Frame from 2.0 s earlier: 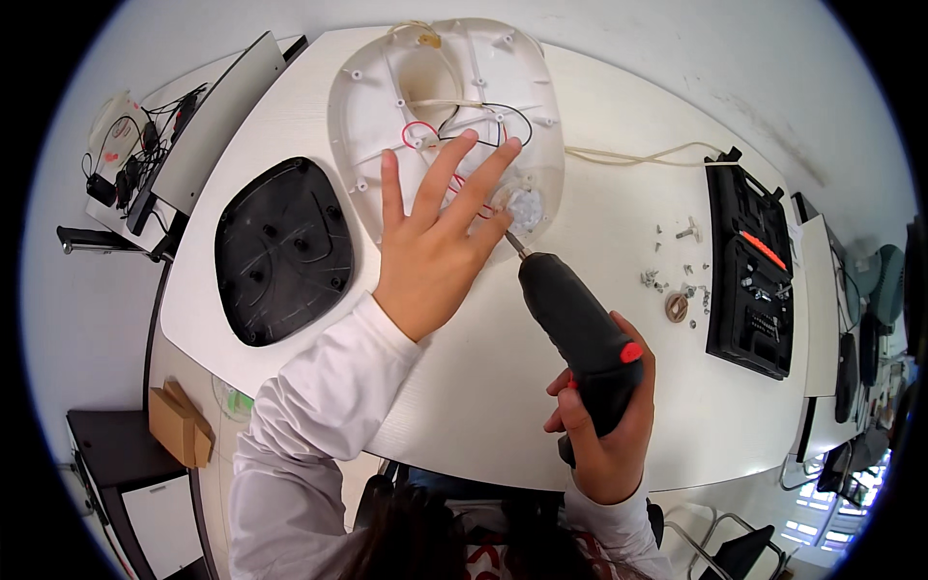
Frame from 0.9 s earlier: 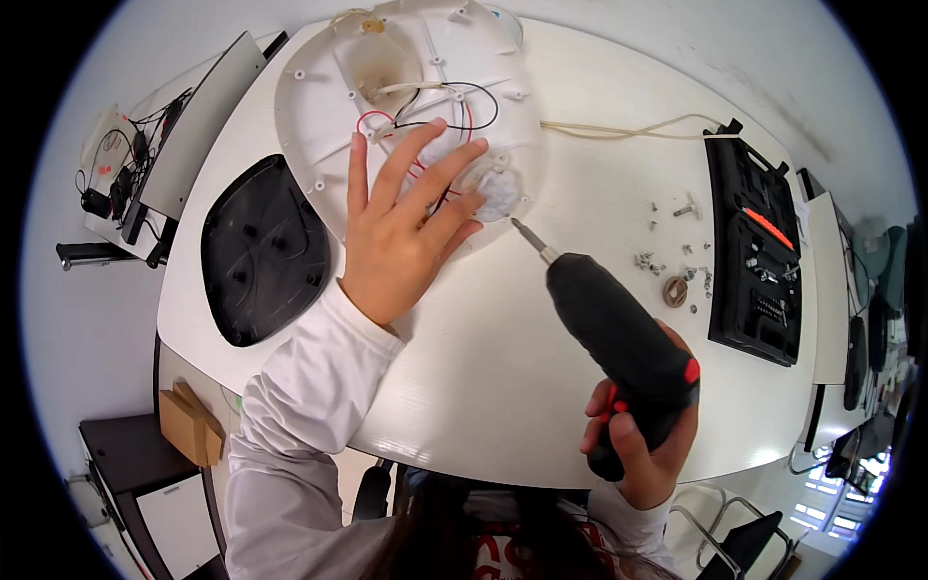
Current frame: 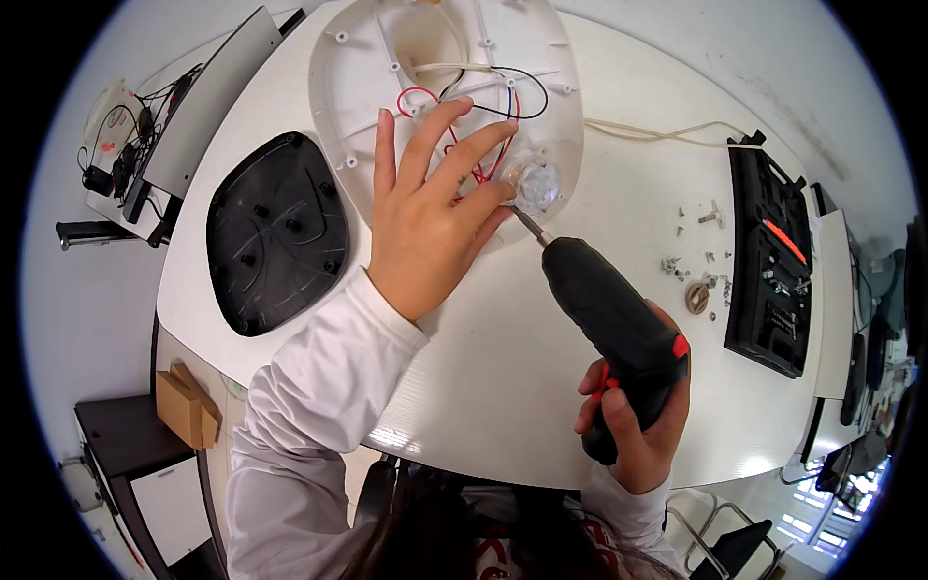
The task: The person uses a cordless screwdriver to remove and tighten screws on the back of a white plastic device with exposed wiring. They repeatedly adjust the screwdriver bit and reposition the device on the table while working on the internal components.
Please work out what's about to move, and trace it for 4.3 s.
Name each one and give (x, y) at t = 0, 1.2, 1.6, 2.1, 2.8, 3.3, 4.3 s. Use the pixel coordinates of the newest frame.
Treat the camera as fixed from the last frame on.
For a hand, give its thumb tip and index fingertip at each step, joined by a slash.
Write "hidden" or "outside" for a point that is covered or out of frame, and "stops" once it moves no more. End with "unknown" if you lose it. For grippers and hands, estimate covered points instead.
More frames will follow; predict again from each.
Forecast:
black and red cordless screwdriver: (621, 322) (616, 322) (608, 319) (607, 310) (610, 307) (618, 312) (623, 311)
left hand: (496, 214)/(501, 201) (497, 214)/(500, 201) (493, 211)/(501, 198) (495, 207)/(518, 166) (500, 207)/(514, 180) (497, 206)/(505, 200) unknown
right hand: (611, 383)/(648, 306) (602, 386)/(646, 309) (593, 382)/(645, 307) (585, 379)/(647, 298) (598, 384)/(647, 293) (609, 387)/(655, 297) (622, 376)/(647, 301)

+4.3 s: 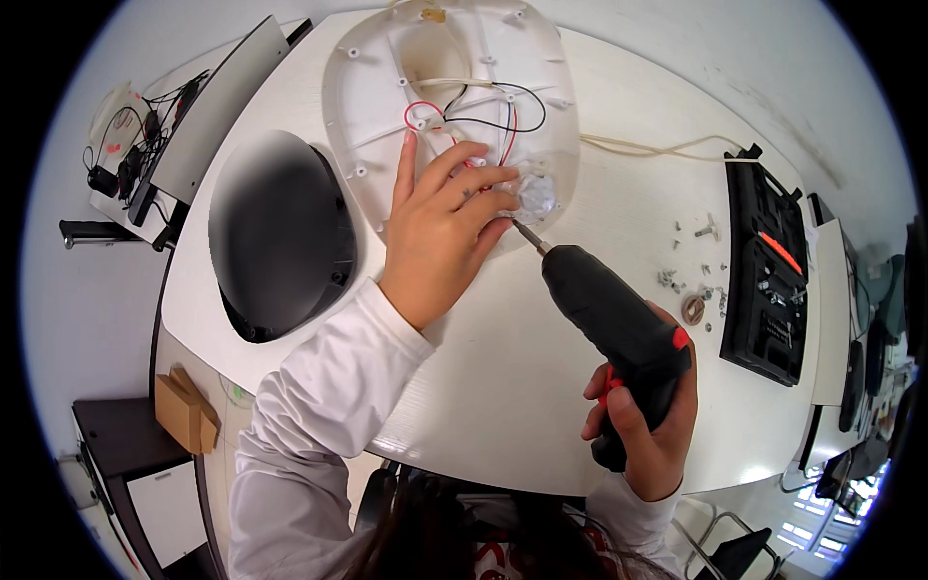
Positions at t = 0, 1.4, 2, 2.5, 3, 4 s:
black and red cordless screwdriver: (621, 322) (766, 371) (765, 348) (641, 318) stops
metal screwdriver bit: (526, 232) (740, 271) (722, 235) (555, 234) stops
right hand: (619, 383)/(643, 313) (764, 407)/(768, 377) (751, 406)/(769, 351) (637, 377)/(665, 299) (631, 369)/(661, 298) (632, 369)/(662, 297)

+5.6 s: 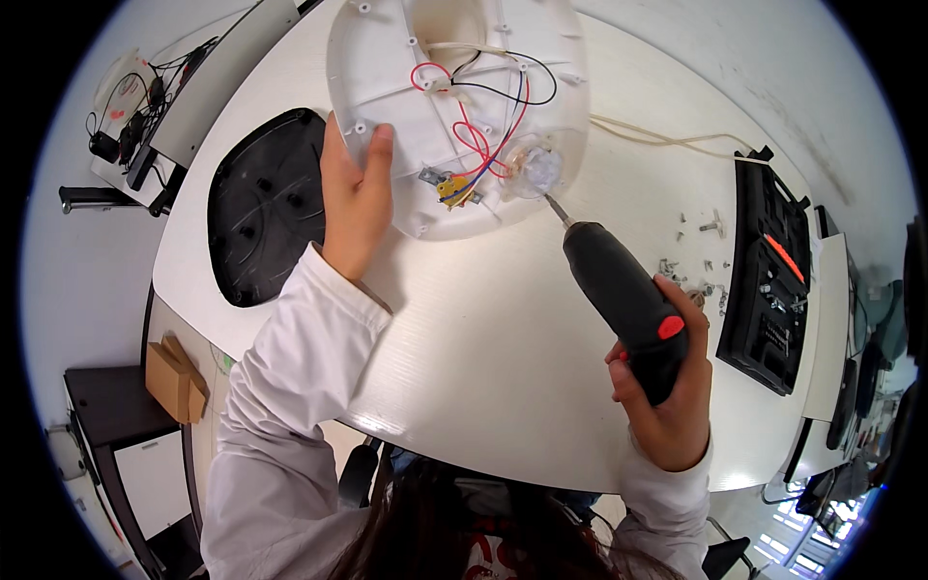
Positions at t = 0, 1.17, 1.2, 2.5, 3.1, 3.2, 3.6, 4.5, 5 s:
black and red cordless screwdriver: (626, 297) (629, 301) (629, 301) hidden (643, 287) (643, 288) (646, 286) stops

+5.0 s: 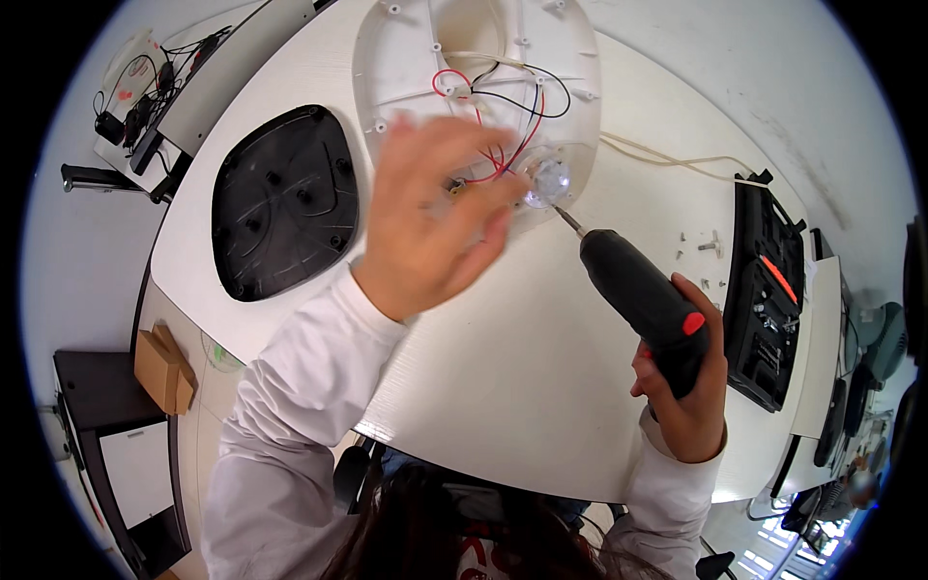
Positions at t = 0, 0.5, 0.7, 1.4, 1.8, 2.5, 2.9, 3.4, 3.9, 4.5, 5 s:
black and red cordless screwdriver: (648, 297) (648, 298) (645, 303) (645, 300) (644, 301) (651, 304) (673, 313) (729, 330) (769, 325) (757, 325) (742, 314)
metal screwdriver bit: (567, 217) (570, 221) (571, 224) (569, 220) (568, 221) (571, 222) (588, 236) (637, 258) (594, 297) hidden hidden
left hand: (477, 204)/(502, 169) (546, 207)/(549, 206) (543, 210)/(549, 208) (538, 214)/(557, 203) (538, 211)/(556, 204) (543, 207)/(550, 205) (553, 222)/(553, 223) (586, 240)/(587, 248) (581, 220)/(589, 231) (600, 298)/(608, 295) (640, 281)/(641, 277)
right hand: (648, 361)/(679, 279) (645, 363)/(676, 281) (638, 366)/(674, 286) (634, 363)/(673, 285) (645, 363)/(675, 284) (649, 370)/(681, 285) (666, 379)/(703, 295) (766, 372)/(734, 311) (799, 370)/(767, 336) (785, 363)/(752, 331) (769, 347)/(743, 320)

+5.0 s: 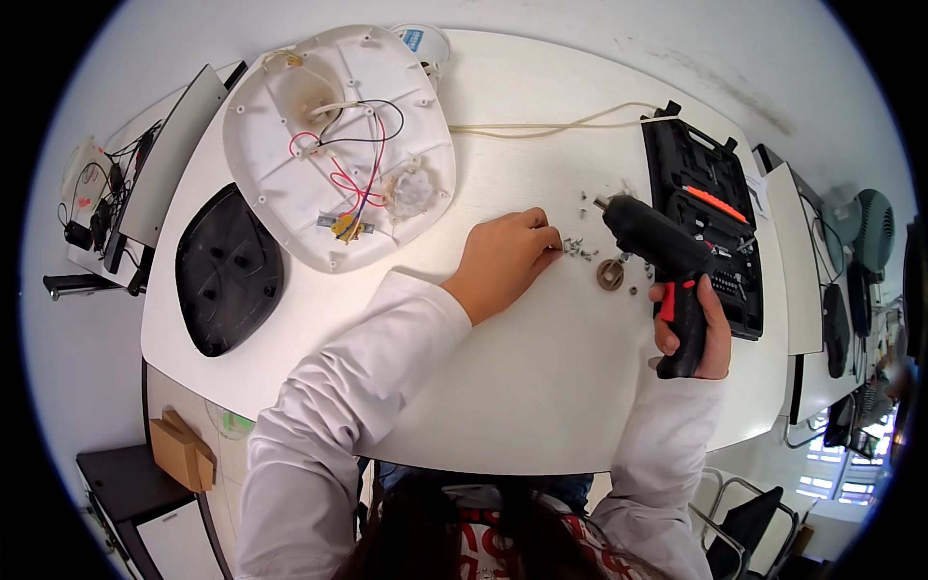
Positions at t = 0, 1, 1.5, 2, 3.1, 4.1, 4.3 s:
black and red cordless screwdriver: (668, 251) (684, 248) (632, 291) (621, 295) (621, 292) (554, 213) (543, 219)
metal screwdriver bit: hidden (518, 274) (494, 257) (495, 269) (495, 263) (420, 166) (414, 175)
left hand: (551, 251)/(552, 248) (507, 280)/(502, 254) (492, 266)/(503, 253) (499, 282)/(511, 261) (484, 277)/(492, 256) (301, 208)/(307, 186) (299, 200)/(309, 183)
right hand: (708, 275)/(674, 256) (715, 275)/(678, 253) (680, 316)/(643, 272) (666, 317)/(630, 273) (671, 315)/(624, 286) (565, 260)/(588, 182) (551, 270)/(576, 190)

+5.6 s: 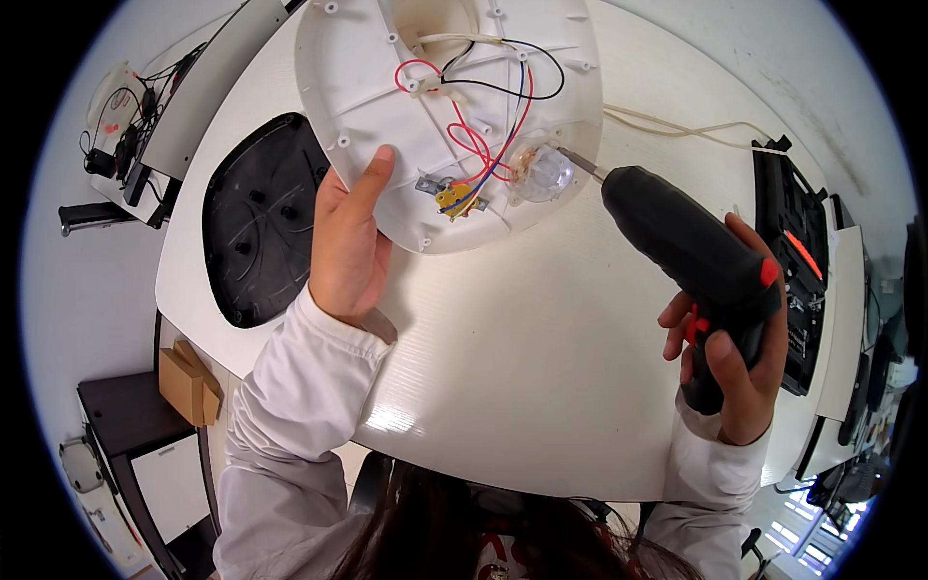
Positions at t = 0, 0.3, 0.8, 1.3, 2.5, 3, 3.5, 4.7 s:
black and red cordless screwdriver: (700, 254) (693, 260) (686, 265) (688, 264) (687, 263) (687, 262) (680, 267) (688, 256)
right hand: (715, 331)/(722, 226) (707, 329)/(725, 229) (704, 335)/(723, 234) (704, 331)/(725, 232) (706, 331)/(724, 232) (707, 332)/(725, 232) (684, 343)/(714, 236) (688, 347)/(723, 225)

